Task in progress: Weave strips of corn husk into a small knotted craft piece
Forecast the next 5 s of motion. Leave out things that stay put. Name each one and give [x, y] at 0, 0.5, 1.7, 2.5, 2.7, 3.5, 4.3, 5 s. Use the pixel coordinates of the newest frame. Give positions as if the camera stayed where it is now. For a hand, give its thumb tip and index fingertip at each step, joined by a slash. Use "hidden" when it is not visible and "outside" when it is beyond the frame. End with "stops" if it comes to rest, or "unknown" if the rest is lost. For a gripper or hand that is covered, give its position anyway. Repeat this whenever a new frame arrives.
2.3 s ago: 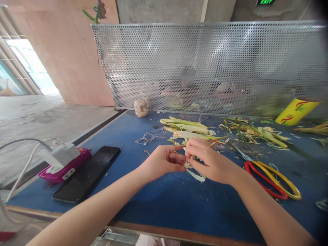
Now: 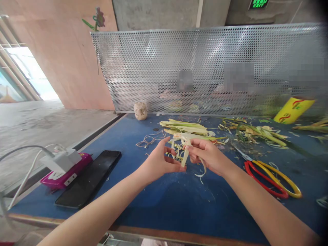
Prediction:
knotted corn husk strips: [186, 146] [189, 146] [184, 153] [190, 148] [185, 150] [180, 150] [180, 152] [187, 150]
left hand: [187, 169]/[171, 137] [188, 180]/[175, 141] [186, 160]/[166, 130] [190, 173]/[168, 129] [182, 148]/[159, 129] [176, 142]/[161, 130] [182, 145]/[164, 130] [188, 153]/[174, 133]
right hand: [186, 149]/[185, 152] [188, 149]/[190, 150] [180, 156]/[182, 158] [190, 145]/[194, 151] [188, 146]/[187, 155] [181, 148]/[185, 156] [182, 150]/[181, 148] [190, 141]/[193, 143]

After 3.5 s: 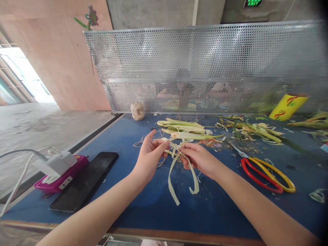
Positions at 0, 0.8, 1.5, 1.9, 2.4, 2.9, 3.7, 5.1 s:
knotted corn husk strips: [176, 150] [177, 152] [184, 150] [179, 151] [172, 150] [171, 147] [178, 151] [181, 149]
left hand: [172, 142]/[157, 130] [178, 145]/[160, 130] [185, 153]/[171, 133] [184, 155]/[167, 129] [174, 144]/[157, 123] [172, 140]/[156, 124] [179, 149]/[157, 122] [182, 150]/[163, 125]
right hand: [178, 148]/[182, 156] [178, 150]/[178, 148] [186, 141]/[189, 143] [185, 141]/[186, 143] [176, 158]/[173, 147] [179, 155]/[174, 147] [177, 151]/[172, 143] [186, 140]/[183, 147]

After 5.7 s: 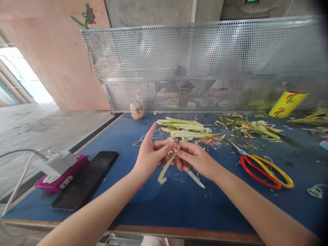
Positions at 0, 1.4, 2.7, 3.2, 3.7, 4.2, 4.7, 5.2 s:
left hand: [176, 143]/[156, 123] [180, 150]/[165, 124] [179, 147]/[165, 125] [183, 154]/[171, 128] [176, 144]/[166, 129] [176, 146]/[164, 129] [176, 148]/[164, 128] [178, 153]/[166, 132]
right hand: [174, 150]/[174, 158] [180, 156]/[169, 139] [179, 147]/[176, 145] [181, 146]/[181, 146] [188, 144]/[184, 141] [175, 163]/[171, 167] [181, 142]/[180, 145] [177, 146]/[180, 151]

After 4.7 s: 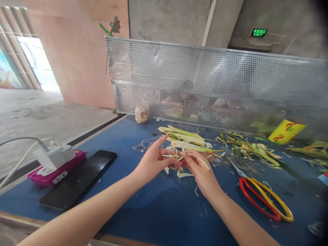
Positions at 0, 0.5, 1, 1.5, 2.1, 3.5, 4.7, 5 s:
knotted corn husk strips: [181, 158] [180, 162] [181, 163] [176, 164] [183, 164] [186, 174] [182, 173] [181, 176]
left hand: [178, 159]/[168, 136] [179, 164]/[169, 140] [180, 162]/[171, 142] [176, 159]/[167, 140] [184, 175]/[161, 140] [185, 173]/[166, 156] [184, 179]/[184, 162] [182, 179]/[180, 168]
right hand: [184, 154]/[182, 157] [179, 156]/[181, 163] [182, 154]/[184, 161] [179, 168]/[181, 178] [190, 153]/[180, 153] [190, 174]/[187, 171] [188, 167]/[178, 152] [190, 179]/[179, 175]

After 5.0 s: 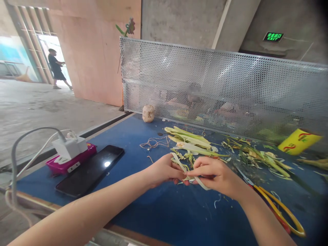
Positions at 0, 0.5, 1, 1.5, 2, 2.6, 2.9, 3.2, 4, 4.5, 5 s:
knotted corn husk strips: [188, 176] [189, 177] [185, 174] [196, 180] [195, 181] [193, 181] [186, 172] [183, 171] [192, 177] [194, 175] [191, 177]
left hand: [189, 179]/[187, 168] [191, 184]/[182, 157] [196, 180]/[175, 146] [198, 189]/[176, 146] [193, 187]/[179, 147] [203, 196]/[180, 147] [191, 160]/[180, 150] [185, 159]/[174, 148] [197, 173]/[177, 146] [196, 175]/[185, 152] [197, 174]/[178, 146]
right hand: [197, 180]/[185, 175] [190, 175]/[179, 173] [185, 170]/[184, 164] [184, 168]/[183, 166] [185, 166]/[185, 168] [185, 166]/[184, 168] [184, 167]/[183, 166] [183, 169]/[184, 171] [189, 159]/[187, 161] [210, 150]/[205, 158] [197, 175]/[204, 187]

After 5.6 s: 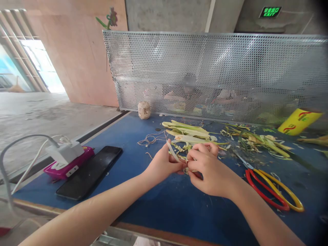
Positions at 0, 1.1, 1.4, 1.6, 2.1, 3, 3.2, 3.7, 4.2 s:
knotted corn husk strips: [185, 167] [184, 164] [184, 163] [183, 160] [181, 143] [175, 141] [174, 139] [172, 137] [188, 154]
left hand: [189, 166]/[180, 145] [188, 160]/[174, 138] [186, 161]/[171, 137] [186, 160]/[171, 135] [176, 143]/[168, 138] [168, 137]/[164, 130] [165, 135]/[160, 128] [162, 130]/[156, 122] [187, 155]/[181, 137]
right hand: [192, 171]/[200, 179] [192, 162]/[190, 166] [191, 163]/[192, 169] [188, 163]/[189, 166] [186, 165]/[187, 171] [188, 169]/[193, 177] [193, 168]/[199, 174] [202, 163]/[212, 168] [196, 147]/[191, 146]

